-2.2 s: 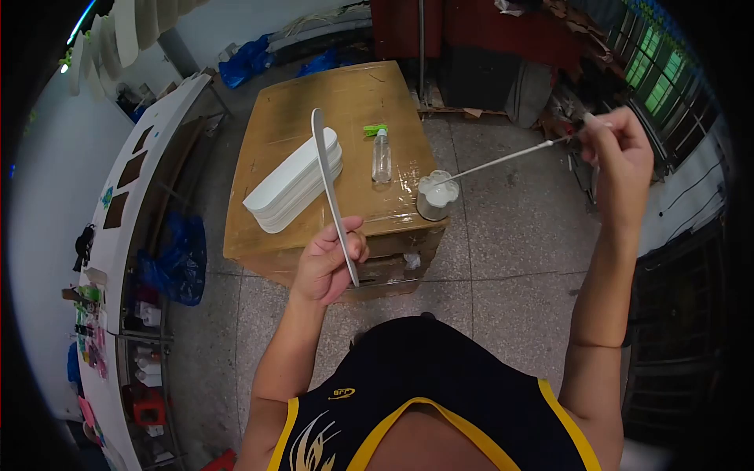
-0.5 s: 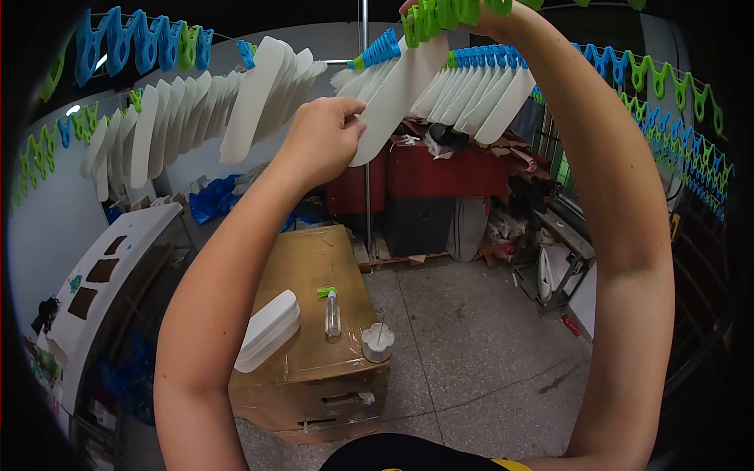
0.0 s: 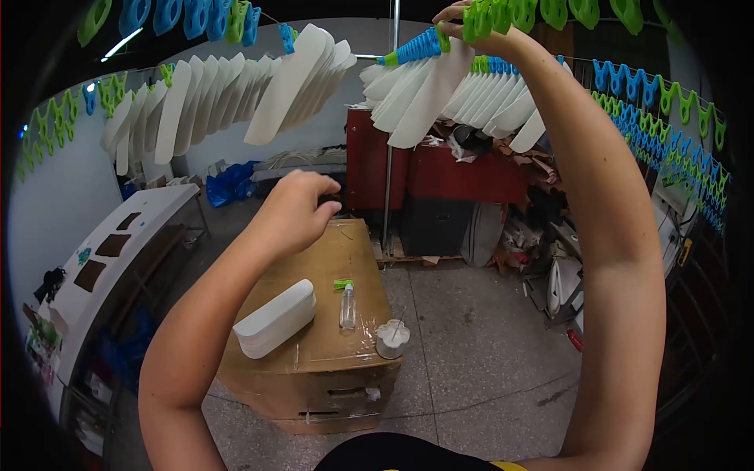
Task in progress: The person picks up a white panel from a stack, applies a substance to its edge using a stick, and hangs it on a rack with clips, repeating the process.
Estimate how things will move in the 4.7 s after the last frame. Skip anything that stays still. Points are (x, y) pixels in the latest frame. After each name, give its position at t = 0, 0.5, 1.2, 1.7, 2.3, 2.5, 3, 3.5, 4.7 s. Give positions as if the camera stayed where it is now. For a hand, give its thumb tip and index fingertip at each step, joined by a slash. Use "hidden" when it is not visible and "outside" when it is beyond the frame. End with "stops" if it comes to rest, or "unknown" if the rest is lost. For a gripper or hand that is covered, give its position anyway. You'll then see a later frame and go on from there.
thin coating stick: (396, 329) (396, 329) (397, 326) (396, 329) (430, 293) (422, 298) (409, 310) (408, 316) (407, 343)
white rounded panel: (273, 309) (281, 304) (240, 288) (261, 328) (301, 346) (327, 354) (348, 371) (354, 377) (355, 376)
left hand: (334, 206)/(335, 188) (267, 327)/(256, 313) (257, 331)/(235, 312) (278, 363)/(274, 351) (320, 379)/(318, 369) (332, 388)/(333, 380) (345, 401)/(349, 393) (349, 404)/(353, 396) (351, 406)/(356, 396)

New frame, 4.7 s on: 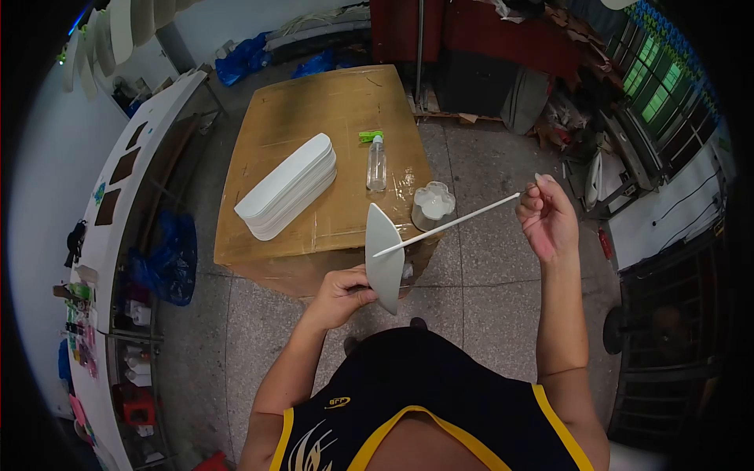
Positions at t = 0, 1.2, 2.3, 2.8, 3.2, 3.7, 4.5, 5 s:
thin coating stick: (454, 223) (389, 295) (475, 180) (441, 195) stops
white rounded panel: (383, 259) (373, 211) (317, 202) (374, 39) outside hidden hidden hidden
left hand: (377, 300)/(383, 287) (393, 243)/(394, 225) (331, 251)/(336, 228) (308, 113)/(318, 95) outside unknown
right hand: (543, 180)/(545, 186) (479, 236)/(485, 241) (528, 132)/(539, 144) (555, 23)/(553, 18) unknown

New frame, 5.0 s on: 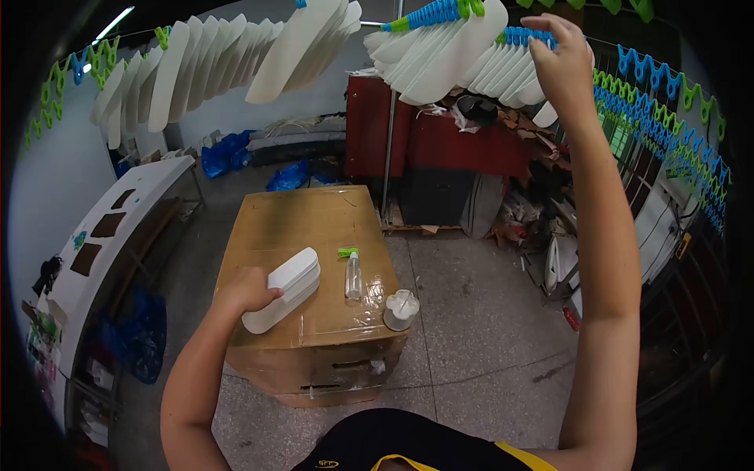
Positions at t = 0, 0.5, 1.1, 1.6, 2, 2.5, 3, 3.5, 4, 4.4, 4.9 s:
thin coating stick: (406, 299) (410, 293) (406, 300) (411, 294) (444, 262) (415, 278) (415, 283) (416, 286) (415, 291) (416, 302) (396, 338)
white rounded panel: (289, 273) (280, 256) (276, 301) (297, 318) (318, 325) (352, 341) (356, 345) (359, 348) (360, 349) (359, 348) (358, 339)
left hand: (279, 294)/(265, 283) (274, 286)/(257, 269) (291, 341)/(281, 323) (320, 354)/(314, 342) (331, 360)/(327, 351) (345, 371)/(345, 364) (347, 374)/(347, 366) stops
right hand: (527, 36)/(529, 26) (418, 282)/(423, 277) (414, 295)/(421, 295) (421, 276)/(429, 277) (506, 219)/(509, 223) (496, 245)/(495, 249) (493, 249)/(493, 253) (492, 253)/(491, 257) (488, 258)/(489, 262) (488, 264)/(488, 269) (469, 288)/(471, 291)

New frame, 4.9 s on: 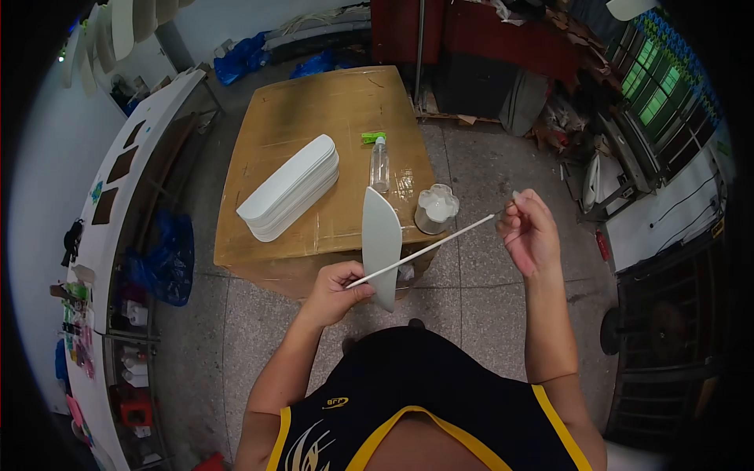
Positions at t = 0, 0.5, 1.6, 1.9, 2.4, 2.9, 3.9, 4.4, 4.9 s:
thin coating stick: (426, 248) (387, 298) (420, 305) (496, 240) (467, 244) (417, 251) (479, 189) (448, 205) (448, 205)
white rounded panel: (381, 247) (359, 215) (346, 198) (327, 201) (321, 209) (348, 223) (340, 213) (349, 154) outside
left hand: (372, 290)/(372, 281) (374, 269)/(374, 251) (359, 237)/(365, 215) (337, 235)/(350, 217) (329, 244)/(346, 222) (345, 258)/(364, 229) (337, 257)/(343, 227) (319, 220)/(321, 190) outside
right hand: (521, 197)/(524, 202) (478, 239)/(483, 243) (523, 236)/(525, 242) (611, 196)/(609, 208) (574, 170)/(576, 180) (498, 164)/(506, 172) (540, 130)/(553, 145) (597, 50)/(594, 42) unknown

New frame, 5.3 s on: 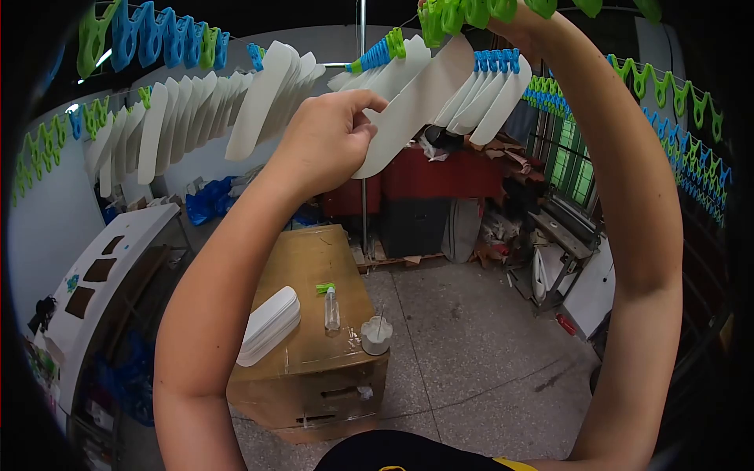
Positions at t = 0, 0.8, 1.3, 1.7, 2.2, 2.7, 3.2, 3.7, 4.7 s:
thin coating stick: (381, 324) (381, 324) (381, 324) (381, 324) (380, 322) (376, 325) (381, 302) (394, 295) (387, 318)
white rounded panel: (412, 106) (389, 100) (389, 100) hidden hidden hidden hidden hidden hidden
white rounded panel: (267, 314) (267, 314) (270, 307) (270, 309) (233, 297) (246, 337) (274, 347) (325, 365) (342, 378)
green clip: (429, 26) (409, 36) (406, 45) hidden hidden hidden hidden hidden hidden
left hand: (369, 126)/(379, 107) (326, 159)/(324, 141) (267, 314)/(260, 305) (259, 334)/(246, 325) (246, 338)/(227, 322) (264, 366)/(258, 353) (293, 374)/(290, 366) (323, 391)/(324, 385) (334, 401)/(336, 393)
right hand: outside (422, 3)/outside (454, 71)/(460, 49) (397, 290)/(400, 281) (385, 310)/(390, 309) (379, 317)/(385, 315) (395, 266)/(404, 266) (467, 252)/(468, 254) (454, 279)/(453, 280)

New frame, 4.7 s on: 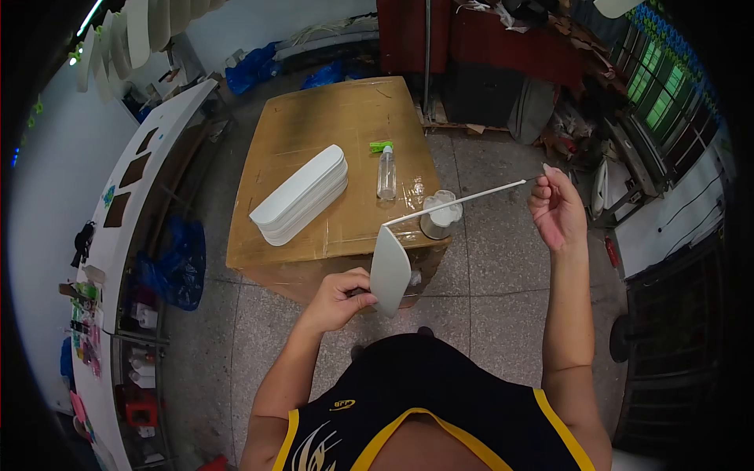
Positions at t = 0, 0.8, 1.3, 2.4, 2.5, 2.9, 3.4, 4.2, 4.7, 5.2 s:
thin coating stick: (459, 200) (459, 217) (453, 235) (395, 298) (393, 301) (382, 307) (510, 193) (431, 217) stops
white rounded panel: (390, 270) (389, 271) (386, 266) (362, 227) (363, 229) (374, 228) (309, 208) (229, 213) (158, 16) hidden
left hand: (377, 301)/(381, 291) (378, 302)/(382, 293) (381, 302)/(384, 294) (382, 260)/(380, 243) (382, 259)/(381, 240) (387, 254)/(387, 233) (328, 238)/(328, 220) (268, 246)/(270, 215) (191, 92)/(202, 64) (175, 4)/outside
right hand: (552, 171)/(551, 172) (547, 181)/(549, 186) (541, 195)/(541, 197) (483, 239)/(488, 244) (481, 240)/(486, 245) (471, 248)/(474, 252) (597, 157)/(599, 168) (476, 134)/(486, 127) unknown

